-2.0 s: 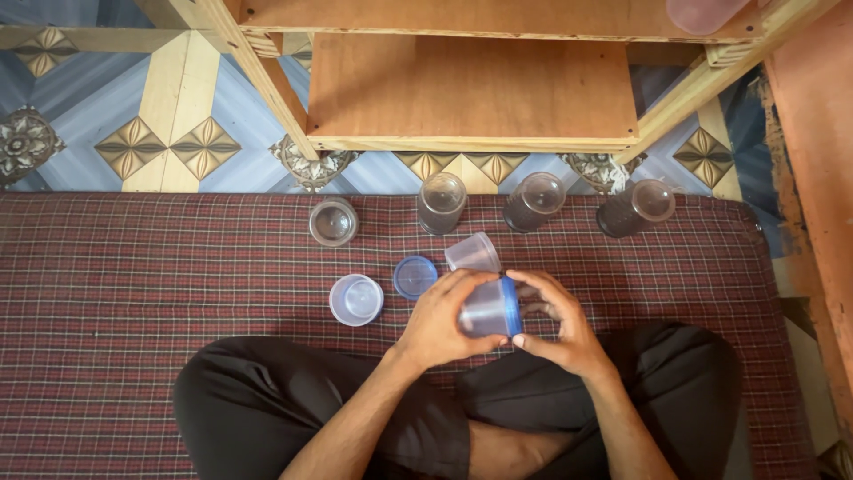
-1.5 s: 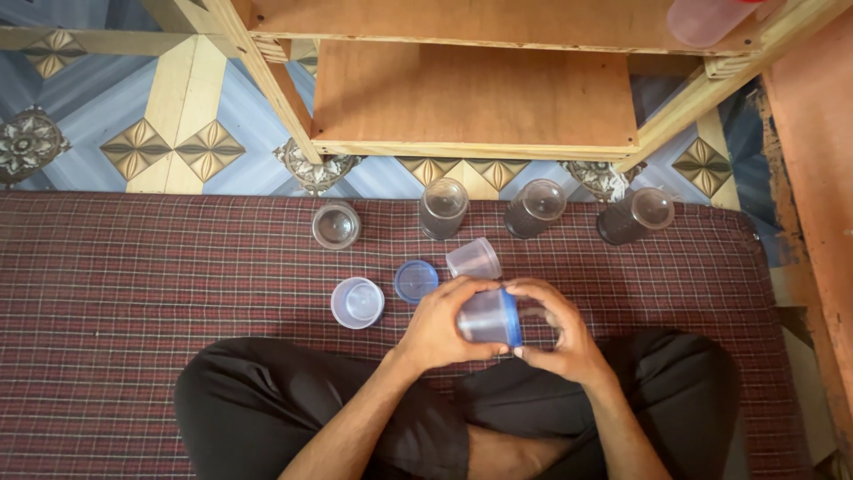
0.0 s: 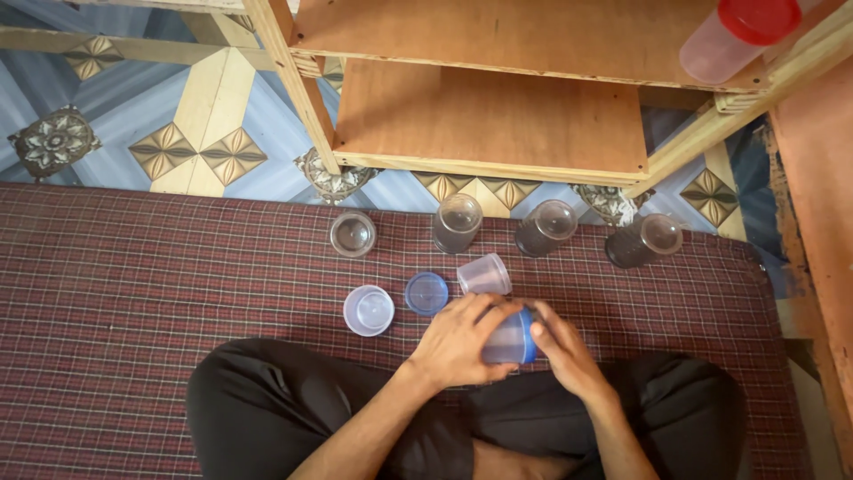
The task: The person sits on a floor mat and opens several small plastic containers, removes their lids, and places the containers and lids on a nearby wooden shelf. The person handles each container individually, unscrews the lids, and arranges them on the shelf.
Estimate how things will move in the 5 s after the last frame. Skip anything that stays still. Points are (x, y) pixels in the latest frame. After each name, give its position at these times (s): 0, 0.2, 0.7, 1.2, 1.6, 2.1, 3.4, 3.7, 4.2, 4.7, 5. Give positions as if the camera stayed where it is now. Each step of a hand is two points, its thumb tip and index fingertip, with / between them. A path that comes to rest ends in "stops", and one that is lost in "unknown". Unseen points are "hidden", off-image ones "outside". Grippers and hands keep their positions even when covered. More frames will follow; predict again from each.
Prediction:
left hand: (510, 369)/(517, 308) (513, 369)/(516, 307) (513, 363)/(512, 299) (514, 363)/(510, 298) (516, 367)/(516, 303) (510, 380)/(508, 308) (511, 370)/(500, 303) (508, 369)/(503, 301) (502, 364)/(505, 300) (502, 362)/(500, 298) (501, 362)/(497, 295)
right hand: (536, 326)/(520, 309) (531, 330)/(517, 313) (529, 334)/(520, 296) (515, 343)/(518, 296) (521, 327)/(522, 308) (511, 340)/(517, 308) (511, 348)/(514, 295) (512, 348)/(514, 295) (503, 352)/(512, 299) (510, 351)/(511, 296) (507, 348)/(511, 289)

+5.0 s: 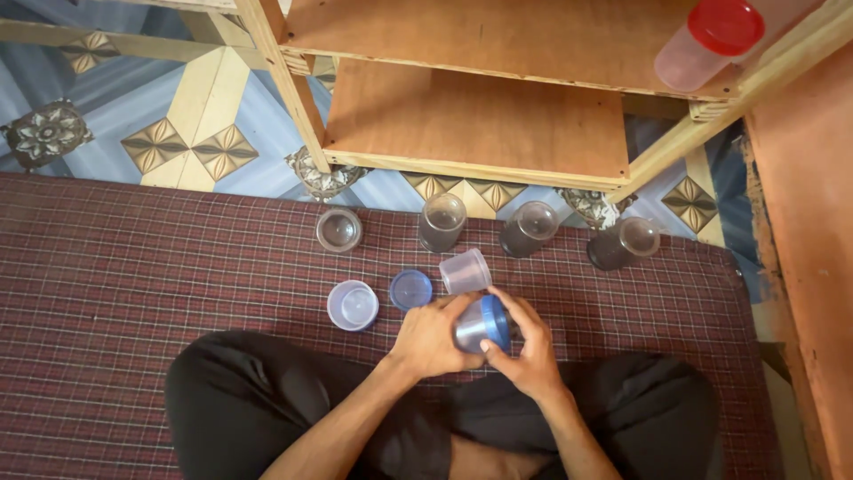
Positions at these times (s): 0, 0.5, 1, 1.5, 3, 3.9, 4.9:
clear plastic jar with blue lid and white label: (481, 325) (479, 321) (502, 323) (500, 328) (496, 332) stops
left hand: (479, 359)/(477, 294) (489, 352)/(482, 290) (482, 323)/(480, 305) (476, 323)/(472, 315) (474, 324)/(466, 316) (471, 321)/(466, 315) (468, 316)/(459, 307)
right hand: (484, 344)/(490, 287) (488, 349)/(493, 284) (504, 324)/(510, 284) (511, 319)/(506, 282) (505, 311)/(495, 302) (508, 311)/(493, 305) (516, 324)/(506, 300)

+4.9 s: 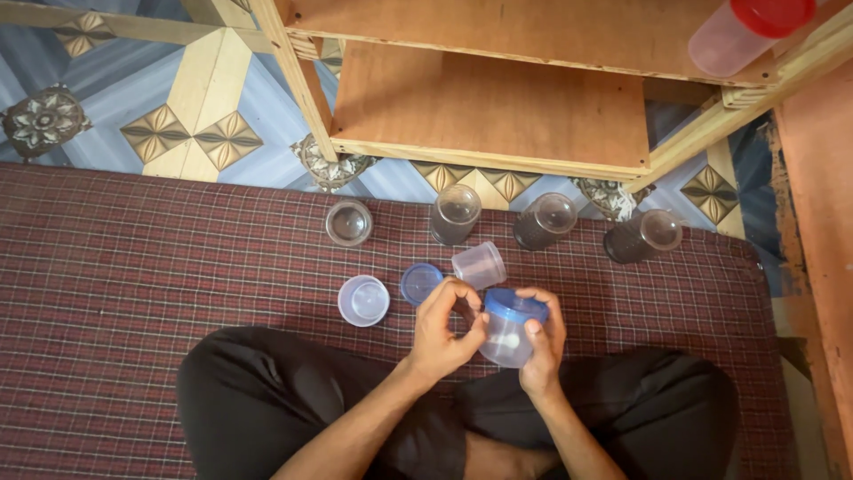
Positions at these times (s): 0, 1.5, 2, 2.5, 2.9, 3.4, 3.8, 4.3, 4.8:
clear plastic jar with blue lid and white label: (510, 329) (504, 328) (528, 311) (530, 315) (530, 317) (551, 253) (615, 13) outside (631, 14)
left hand: (484, 314)/(475, 305) (474, 310)/(470, 308) (478, 296)/(470, 301) (474, 293)/(471, 295) (457, 285)/(466, 299) (483, 292)/(477, 295) (497, 305)/(490, 298) (499, 312)/(492, 302) (448, 305)/(439, 274)
right hand: (533, 323)/(521, 296) (528, 328)/(515, 300) (559, 306)/(548, 288) (563, 305)/(549, 288) (562, 302)/(548, 289) (549, 253)/(591, 232) (602, 34)/outside (576, 29)/outside (510, 298)/(522, 284)

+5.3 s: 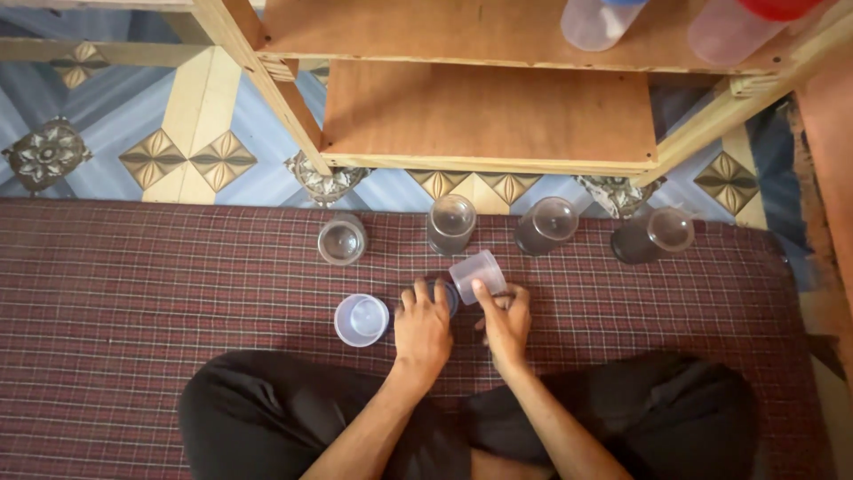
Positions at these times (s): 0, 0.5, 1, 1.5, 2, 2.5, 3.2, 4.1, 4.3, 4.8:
small clear plastic container: (477, 276) (471, 259) (481, 267) (516, 306) (508, 326) (507, 328) (517, 331) (517, 335) (517, 344) (507, 349)
round blue plastic lid: (441, 297) (460, 307) (465, 322) (460, 300) (476, 317) (477, 317) (482, 325) (485, 329) stops
left hand: (440, 327)/(434, 276) (471, 331)/(444, 279) (475, 348)/(462, 271) (471, 318)/(461, 277) (481, 329)/(484, 287) (481, 330)/(485, 288) (487, 354)/(496, 294) (487, 364)/(494, 291) (483, 375)/(505, 304) (507, 361)/(502, 299)
right hand: (478, 285)/(497, 287) (476, 283)/(490, 275) (489, 280)/(494, 275) (512, 315)/(528, 290) (489, 351)/(511, 301) (489, 351)/(506, 302) (499, 352)/(508, 306) (529, 314)/(505, 313) (529, 307)/(501, 328) (516, 310)/(485, 338)

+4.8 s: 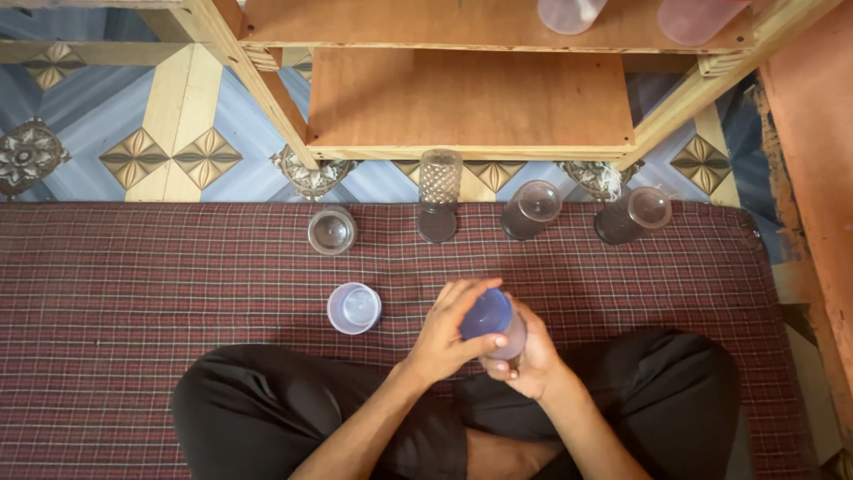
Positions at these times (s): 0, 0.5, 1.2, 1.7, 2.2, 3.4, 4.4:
small clear plastic container: (504, 333) (484, 324) (482, 333) (475, 324) (475, 330) (473, 350) (463, 361)
round blue plastic lid: (486, 315) (467, 297) (471, 312) (473, 317) (476, 324) (470, 318) (468, 324)
left hand: (505, 343)/(497, 283) (481, 302)/(468, 272) (487, 324)/(472, 282) (490, 336)/(480, 286) (491, 348)/(491, 300) (485, 333)/(484, 298) (482, 331)/(480, 314)
right hand: (512, 295)/(482, 324) (506, 297)/(475, 311) (521, 295)/(494, 299) (504, 320)/(501, 314) (504, 334)/(502, 330) (499, 326)/(501, 313) (494, 332)/(496, 326)

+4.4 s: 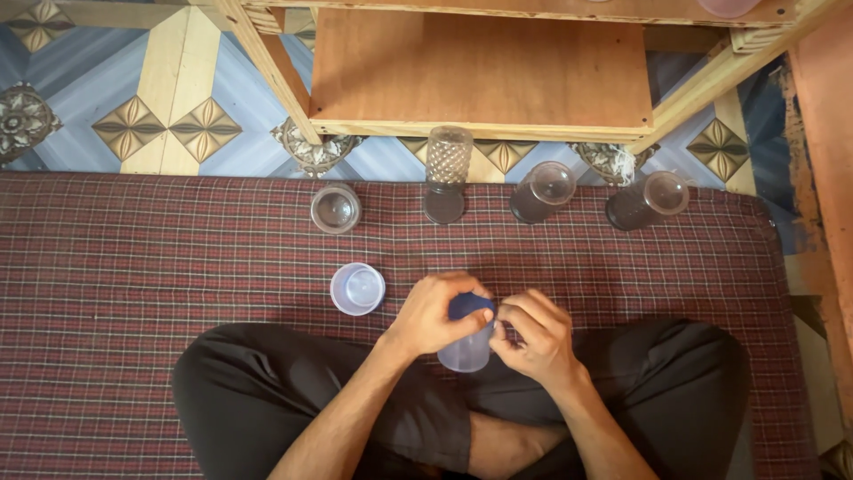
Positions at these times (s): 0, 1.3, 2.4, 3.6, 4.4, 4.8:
small clear plastic container: (465, 347) (466, 181) outside outside stops
round blue plastic lid: (471, 309) (479, 172) outside outside stops
small clear plastic container: (357, 288) (357, 288) (357, 288) (389, 293) (462, 260) (504, 262)
round blue plastic lid: hidden hidden hidden hidden (421, 289) (419, 266)
left hand: (488, 316)/(485, 299) (499, 193)/(453, 141) outside (400, 288)/(371, 264) (413, 316)/(415, 266) (428, 289)/(419, 240)
right hand: (498, 318)/(502, 312) (466, 291)/(470, 297) (466, 288)/(473, 303) (410, 326)/(422, 275) (456, 278)/(452, 258) (494, 283)/(504, 248)

